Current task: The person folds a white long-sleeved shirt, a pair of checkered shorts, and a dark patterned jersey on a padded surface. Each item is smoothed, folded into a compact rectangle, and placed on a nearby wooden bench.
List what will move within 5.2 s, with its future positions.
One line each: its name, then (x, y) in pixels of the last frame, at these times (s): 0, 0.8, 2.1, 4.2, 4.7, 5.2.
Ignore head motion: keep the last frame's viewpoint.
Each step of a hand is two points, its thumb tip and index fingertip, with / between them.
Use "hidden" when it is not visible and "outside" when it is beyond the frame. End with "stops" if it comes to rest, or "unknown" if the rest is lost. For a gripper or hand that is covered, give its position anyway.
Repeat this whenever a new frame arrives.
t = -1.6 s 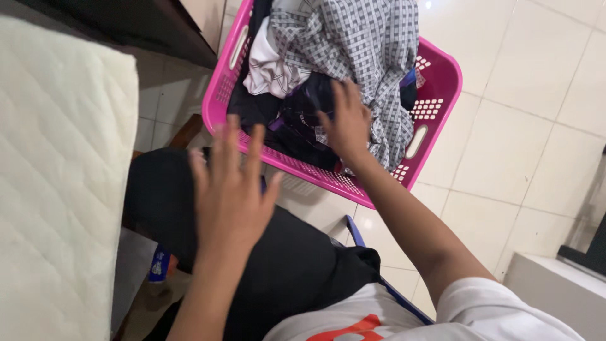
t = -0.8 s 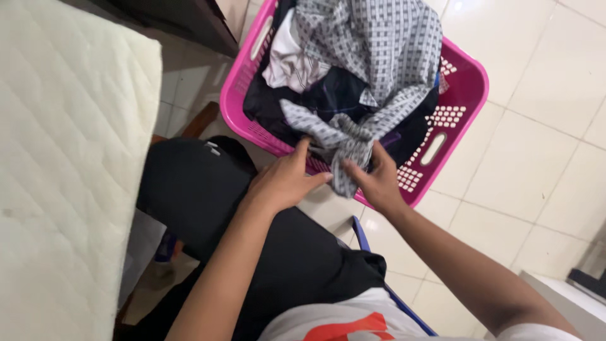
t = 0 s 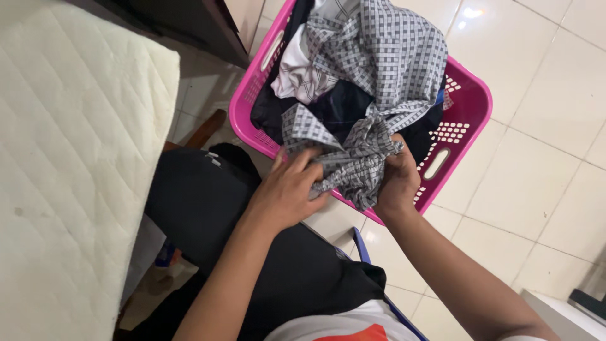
grey and white checkered pants: (383, 90) (371, 119) outside (140, 248) (194, 186) outside
left hand: (328, 195)/(316, 176) (286, 180)/(291, 177) outside unknown
right hand: (394, 156)/(384, 141) (358, 235)/(369, 195) outside (258, 91)/(254, 102) outside outside

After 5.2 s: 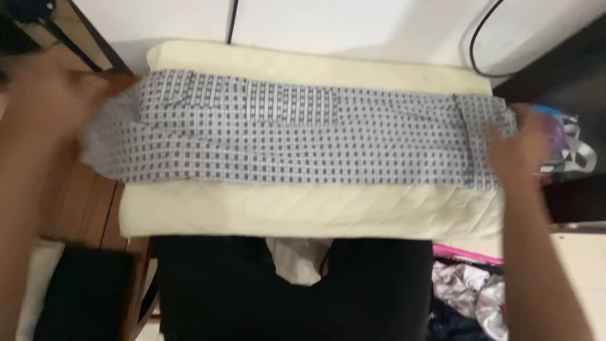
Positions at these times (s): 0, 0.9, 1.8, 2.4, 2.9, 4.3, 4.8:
grey and white checkered pants: (298, 133) (340, 136) (354, 139) (323, 130) (312, 126) (311, 139) (311, 131)
left hand: (89, 83)/(53, 60) (448, 191)/(450, 141) (477, 192)/(488, 153) (420, 113)/(410, 98) (414, 90)/(403, 92) (469, 102)/(466, 115) (450, 95)/(438, 70)
right hand: (488, 126)/(518, 108) (463, 147)/(481, 122) (523, 165)/(531, 170) (525, 169)/(520, 171) (524, 169)/(521, 169) (475, 188)/(461, 161) (475, 192)/(456, 170)

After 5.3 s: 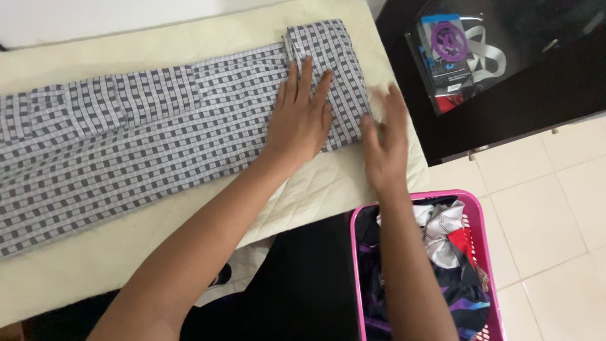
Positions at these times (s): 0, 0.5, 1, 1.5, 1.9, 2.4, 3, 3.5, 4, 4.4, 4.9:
grey and white checkered pants: (170, 128) (136, 150) (98, 150) (100, 145) (97, 158) (97, 158) (97, 158) (97, 158) (97, 158) (97, 153) (140, 145)
left hand: (327, 107)/(326, 71) (318, 112)/(317, 68) (235, 42)/(250, 56) (239, 44)/(205, 14) (261, 118)/(228, 80) (251, 143)/(224, 105) (250, 146)/(221, 112) (255, 162)/(220, 116) (252, 159)/(218, 115) (250, 159)/(216, 115) (252, 155)/(221, 117)
right hand: (358, 123)/(374, 90) (317, 120)/(343, 86) (277, 158)/(246, 125) (263, 159)/(250, 125) (283, 113)/(293, 90) (231, 99)/(228, 69) (210, 57)/(219, 25) (239, 127)/(236, 91) (310, 151)/(315, 131) (262, 97)/(270, 98) (319, 90)/(326, 85)

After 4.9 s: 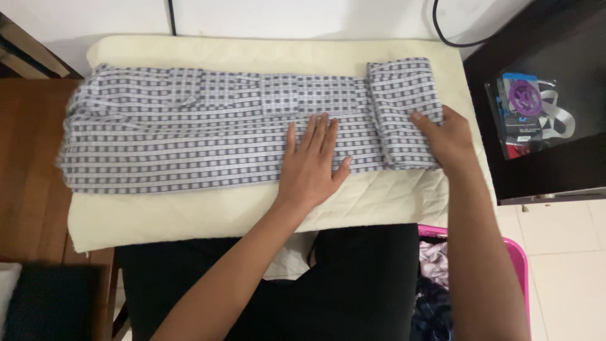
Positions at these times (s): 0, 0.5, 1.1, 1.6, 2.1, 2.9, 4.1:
grey and white checkered pants: (251, 128) (273, 126) (244, 121) (242, 125) (228, 125) stops
left hand: (348, 159)/(330, 121) (347, 165)/(332, 127) (392, 103)/(408, 120) (386, 122)/(380, 82) (382, 169)/(374, 132) (375, 186)/(365, 142) (312, 121)/(304, 89)
right hand: (414, 118)/(419, 115) (461, 134)/(478, 125) (398, 155)/(415, 116) (394, 147)/(388, 139) (368, 89)/(383, 62) (400, 159)/(431, 134) (318, 154)/(323, 122)

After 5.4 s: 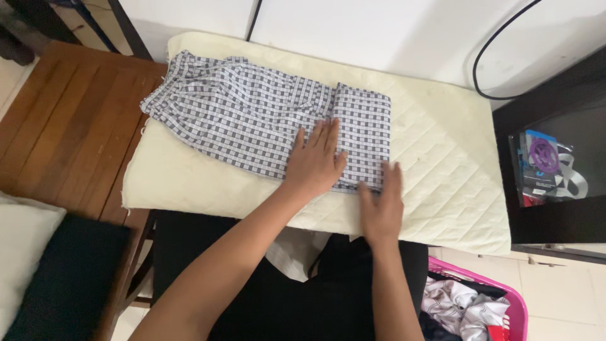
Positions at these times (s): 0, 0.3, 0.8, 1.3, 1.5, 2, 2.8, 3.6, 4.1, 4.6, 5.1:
grey and white checkered pants: (275, 123) (278, 129) (305, 139) (297, 141) (295, 134) (295, 134) (295, 134) (298, 134) (272, 121) (256, 121) (256, 121)
left hand: (343, 153)/(333, 121) (355, 161)/(340, 128) (350, 173)/(356, 148) (323, 161)/(323, 133) (323, 165)/(315, 141) (332, 176)/(331, 141) (371, 151)/(376, 120) (338, 167)/(351, 143) (263, 126)/(247, 90) (266, 150)/(248, 115) (263, 156)/(246, 123)
right hand: (364, 180)/(385, 159) (379, 162)/(390, 150) (344, 179)/(376, 145) (313, 168)/(330, 143) (339, 120)/(360, 91) (336, 99)/(356, 92) (316, 222)/(343, 188) (380, 151)/(353, 144) (270, 160)/(267, 136) (253, 105)/(247, 78) (250, 97)/(258, 69)

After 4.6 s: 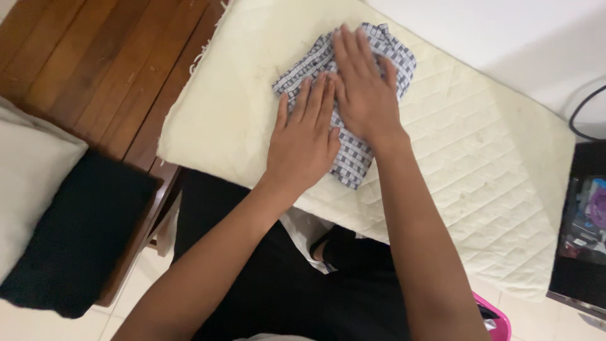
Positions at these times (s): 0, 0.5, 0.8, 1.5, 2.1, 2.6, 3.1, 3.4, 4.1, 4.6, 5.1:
grey and white checkered pants: (343, 99) (343, 99) (343, 99) (377, 112) (410, 180) (409, 180) (416, 179) stops
left hand: (336, 132)/(329, 84) (331, 138)/(324, 92) (320, 128)/(309, 77) (391, 126)/(383, 105) (366, 167)/(351, 139) (358, 141)/(348, 145) (413, 182)/(419, 147) (407, 184)/(421, 152) (408, 189)/(425, 153) (408, 182)/(424, 148) (378, 202)/(396, 175)
right hand: (336, 71)/(339, 33) (333, 58)/(353, 23) (333, 142)/(354, 108) (376, 169)/(392, 143) (453, 202)/(493, 193) (474, 196)/(476, 199) (455, 194)/(477, 175) (417, 184)/(434, 154) (420, 190)/(443, 160) (421, 187)/(441, 159) (411, 252)/(438, 222)

